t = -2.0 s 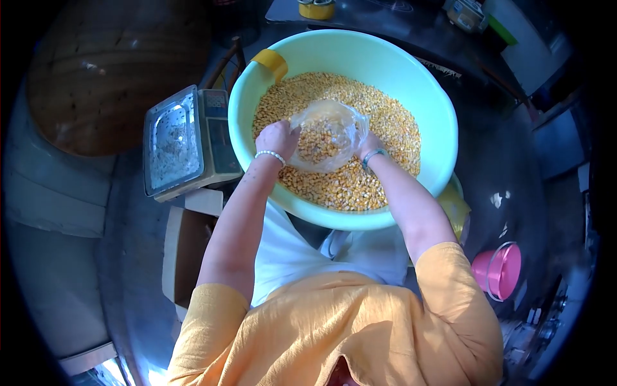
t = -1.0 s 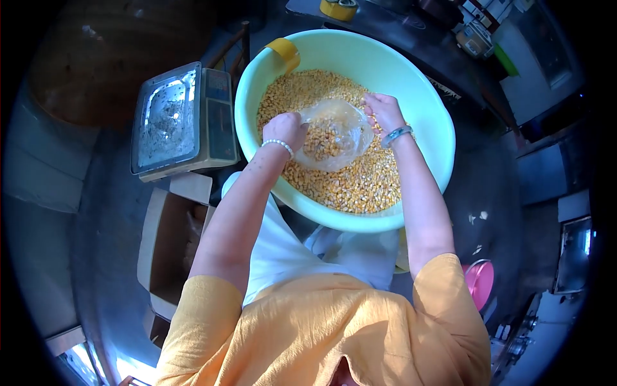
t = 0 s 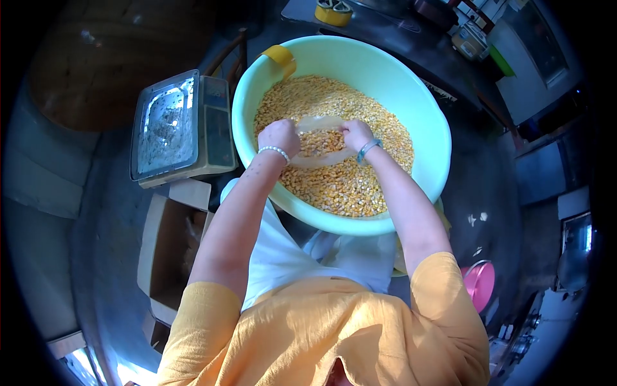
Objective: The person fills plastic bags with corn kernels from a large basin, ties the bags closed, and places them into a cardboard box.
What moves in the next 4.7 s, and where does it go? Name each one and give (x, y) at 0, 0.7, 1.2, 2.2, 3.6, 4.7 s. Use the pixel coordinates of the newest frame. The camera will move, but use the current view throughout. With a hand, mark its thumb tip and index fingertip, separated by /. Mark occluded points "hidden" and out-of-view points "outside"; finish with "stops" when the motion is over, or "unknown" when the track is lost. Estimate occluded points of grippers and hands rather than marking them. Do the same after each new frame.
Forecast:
right hand: (346, 133)/(340, 131) (301, 192)/(300, 178) (302, 184)/(311, 181) (295, 127)/(296, 128) (309, 192)/(318, 184) (314, 173)/(321, 172)

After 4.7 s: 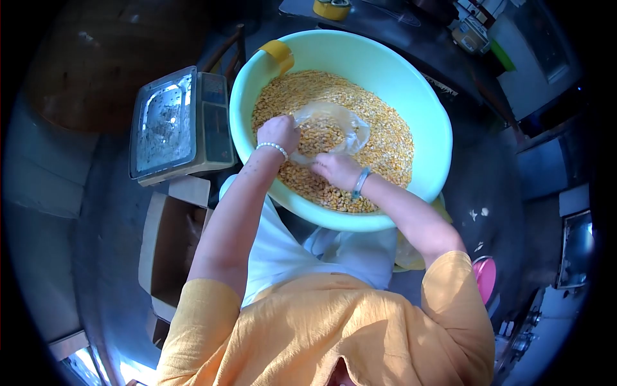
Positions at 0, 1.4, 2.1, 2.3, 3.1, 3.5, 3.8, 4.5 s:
right hand: (312, 168)/(320, 168) (362, 125)/(358, 121) (354, 150)/(358, 150) (352, 148)/(355, 150) (322, 114)/(324, 118) (331, 122)/(331, 126) (370, 108)/(363, 103) (351, 144)/(357, 144)

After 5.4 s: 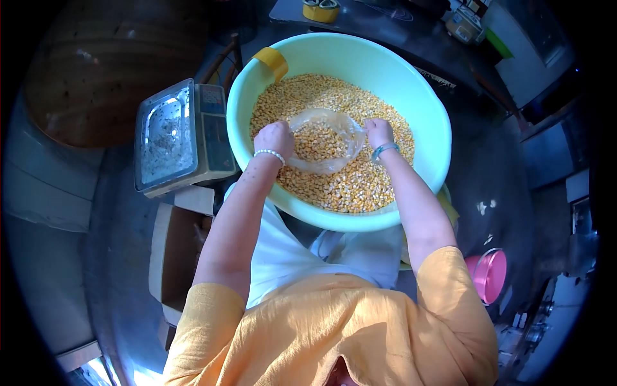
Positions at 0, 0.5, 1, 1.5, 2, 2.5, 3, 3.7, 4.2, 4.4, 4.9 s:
right hand: (365, 120)/(367, 127) (302, 124)/(308, 129) (305, 127)/(299, 126) (311, 173)/(311, 171) (359, 140)/(359, 137) (347, 149)/(351, 146) (349, 148)/(352, 147) (317, 123)/(321, 128) (319, 128)/(320, 130) (327, 136)/(321, 137) (363, 114)/(357, 111)

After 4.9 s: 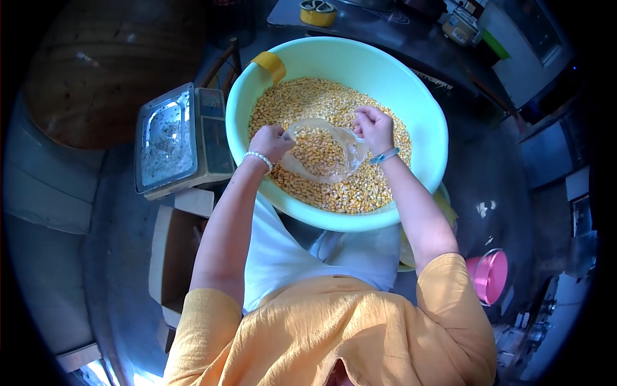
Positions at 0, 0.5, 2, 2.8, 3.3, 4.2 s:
right hand: (358, 115)/(353, 113) (349, 150)/(355, 148) (301, 122)/(308, 128) (338, 116)/(335, 113) (351, 147)/(358, 149) (346, 152)/(353, 150)

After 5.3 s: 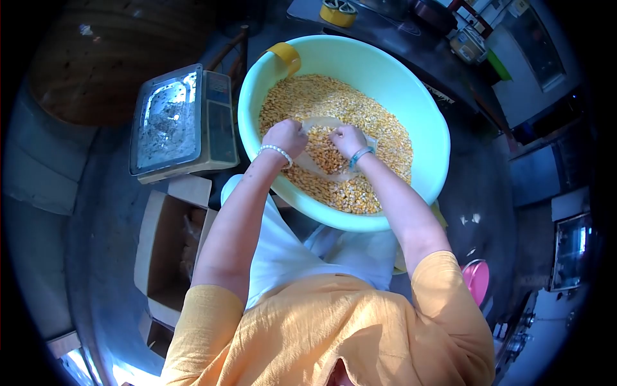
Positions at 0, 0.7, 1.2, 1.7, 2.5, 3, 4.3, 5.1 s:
right hand: (331, 135)/(333, 137) (378, 137)/(377, 135) (350, 159)/(360, 150) (348, 169)/(355, 152) (315, 122)/(321, 132) (320, 122)/(315, 124) (355, 157)/(359, 159) (353, 154)/(357, 156)

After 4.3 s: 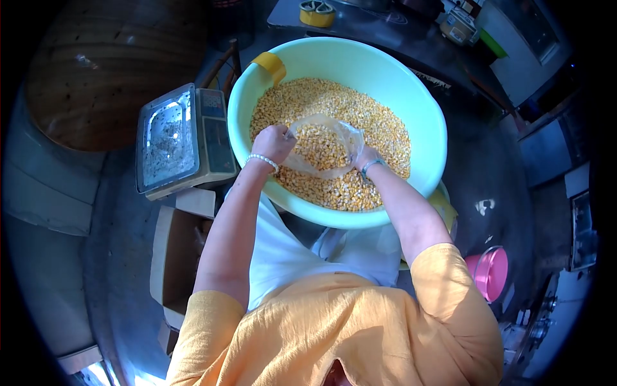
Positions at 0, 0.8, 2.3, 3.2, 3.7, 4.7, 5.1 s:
clear plastic bag of corn kernels: (322, 147) (322, 147) (319, 149) (308, 154) (316, 147) (320, 147) (324, 138)
left hand: (292, 140)/(286, 141) (281, 143)/(278, 137) (281, 141)/(276, 141) (280, 139)/(275, 139) (280, 142)/(275, 140) (284, 138)/(274, 143) (275, 116)/(281, 121)
right hand: (350, 155)/(356, 156) (347, 152)/(353, 154) (362, 124)/(363, 130) (294, 131)/(290, 130) (334, 124)/(328, 115) (361, 112)/(357, 122) (362, 111)/(356, 107)

